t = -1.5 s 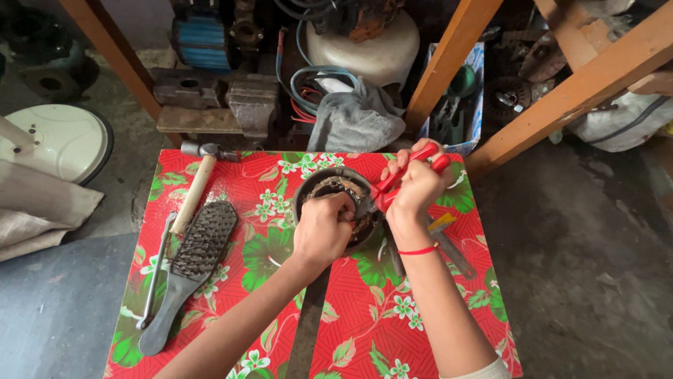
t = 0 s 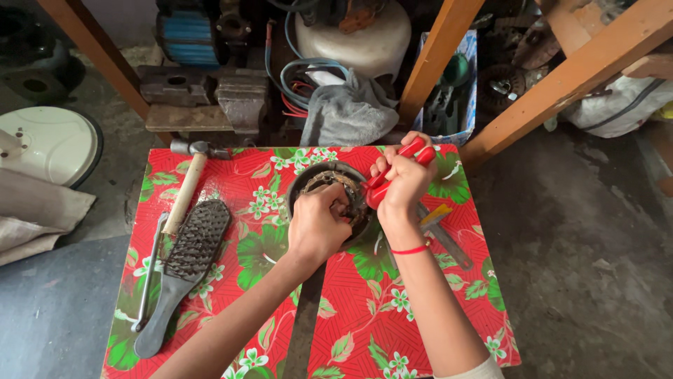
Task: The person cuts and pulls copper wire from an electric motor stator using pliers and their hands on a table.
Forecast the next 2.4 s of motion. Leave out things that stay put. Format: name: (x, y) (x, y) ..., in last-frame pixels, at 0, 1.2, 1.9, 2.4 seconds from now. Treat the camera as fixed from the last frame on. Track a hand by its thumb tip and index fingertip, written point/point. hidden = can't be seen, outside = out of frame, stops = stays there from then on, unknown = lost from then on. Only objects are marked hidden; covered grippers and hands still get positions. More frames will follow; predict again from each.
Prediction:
red-handled cutting pliers: (392, 176) (402, 211) (401, 209) (399, 183)
right hand: (390, 157)/(405, 143) (402, 214)/(437, 176) (409, 202)/(436, 182) (402, 178)/(418, 143)

